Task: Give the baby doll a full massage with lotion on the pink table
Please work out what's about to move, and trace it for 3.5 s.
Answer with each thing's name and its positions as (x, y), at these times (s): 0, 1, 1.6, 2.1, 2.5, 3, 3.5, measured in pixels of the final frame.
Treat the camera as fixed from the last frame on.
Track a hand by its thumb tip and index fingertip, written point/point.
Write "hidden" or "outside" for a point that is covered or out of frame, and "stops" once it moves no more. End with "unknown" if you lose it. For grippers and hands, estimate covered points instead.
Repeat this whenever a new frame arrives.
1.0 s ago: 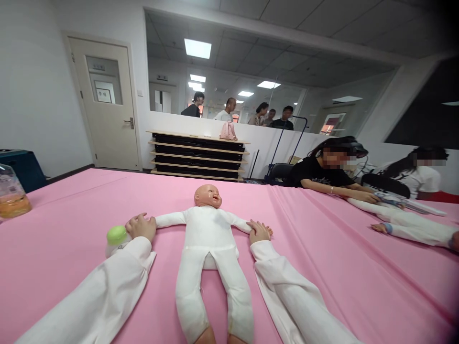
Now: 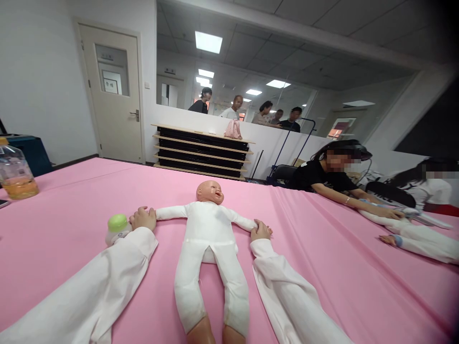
left hand: (150, 208)/(147, 208) (158, 207)/(153, 202) (159, 204)/(161, 198) (162, 203)/(163, 199) (164, 204)/(165, 199) (163, 203)/(163, 202) (151, 207)/(141, 203)
right hand: (255, 228)/(253, 219) (158, 198)/(149, 195) (161, 202)/(156, 195) (163, 199)/(156, 197) (163, 198)/(158, 197) (169, 193)/(157, 199) (173, 199)/(170, 193)

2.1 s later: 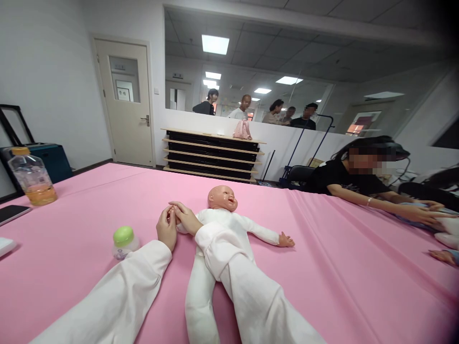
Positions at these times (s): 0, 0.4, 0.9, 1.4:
left hand: (172, 211)/(173, 206) (174, 212)/(175, 207) (174, 211)/(173, 210) (161, 214)/(151, 211)
right hand: (173, 207)/(167, 204) (174, 206)/(168, 205) (180, 201)/(168, 207) (184, 207)/(181, 201)

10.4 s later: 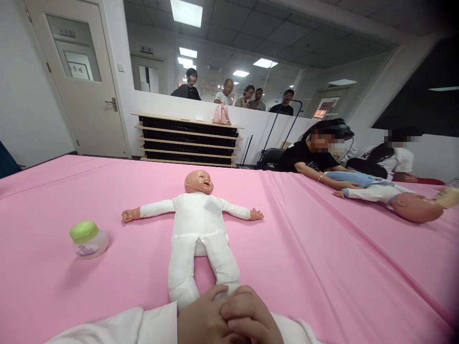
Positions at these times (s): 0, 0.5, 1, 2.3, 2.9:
right hand: outside/(231, 326) (233, 263)/(227, 245) (233, 264)/(226, 247) (233, 267)/(228, 248) (232, 268)/(225, 251)

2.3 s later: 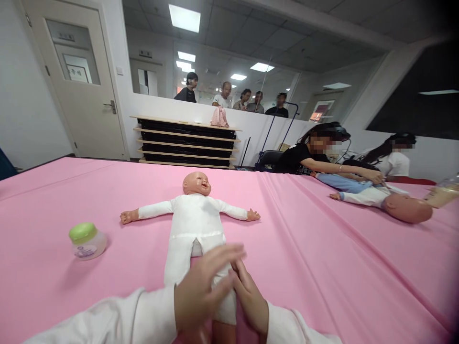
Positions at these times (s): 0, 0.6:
left hand: (236, 273)/(247, 252) (181, 195)/(183, 191)

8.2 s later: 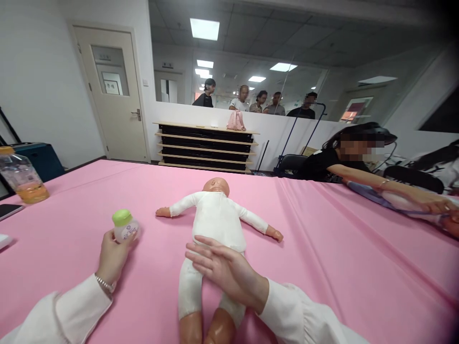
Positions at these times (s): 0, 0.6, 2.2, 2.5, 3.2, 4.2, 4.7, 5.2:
lotion bottle with green cap: (125, 226) (173, 268) (154, 239) stops
left hand: (137, 229)/(127, 228) (156, 264)/(164, 253) outside outside (229, 227)/(227, 233) (222, 238)/(235, 241) (222, 229)/(223, 236) (226, 234)/(226, 240)
right hand: (209, 249)/(193, 238) (204, 259)/(170, 287) (205, 310)/(223, 273) (215, 232)/(197, 239) (207, 212)/(201, 208) (218, 211)/(208, 204) (215, 213)/(205, 210) (201, 205)/(193, 201)

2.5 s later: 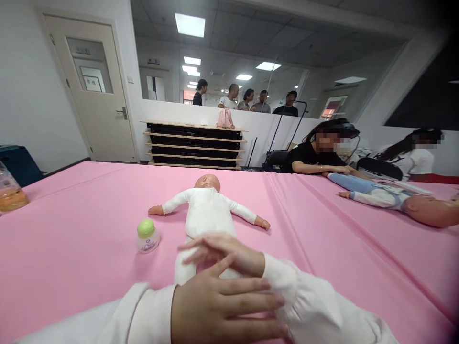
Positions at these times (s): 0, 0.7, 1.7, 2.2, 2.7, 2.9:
left hand: (254, 339)/(275, 331) (220, 218)/(219, 224) (214, 229)/(226, 231) (214, 221)/(215, 227) (218, 225)/(219, 231) (209, 214)/(212, 220)
right hand: (206, 221)/(190, 230) (200, 206)/(193, 203) (210, 205)/(200, 198) (207, 207)/(197, 204) (194, 200)/(185, 196) (199, 196)/(195, 189)

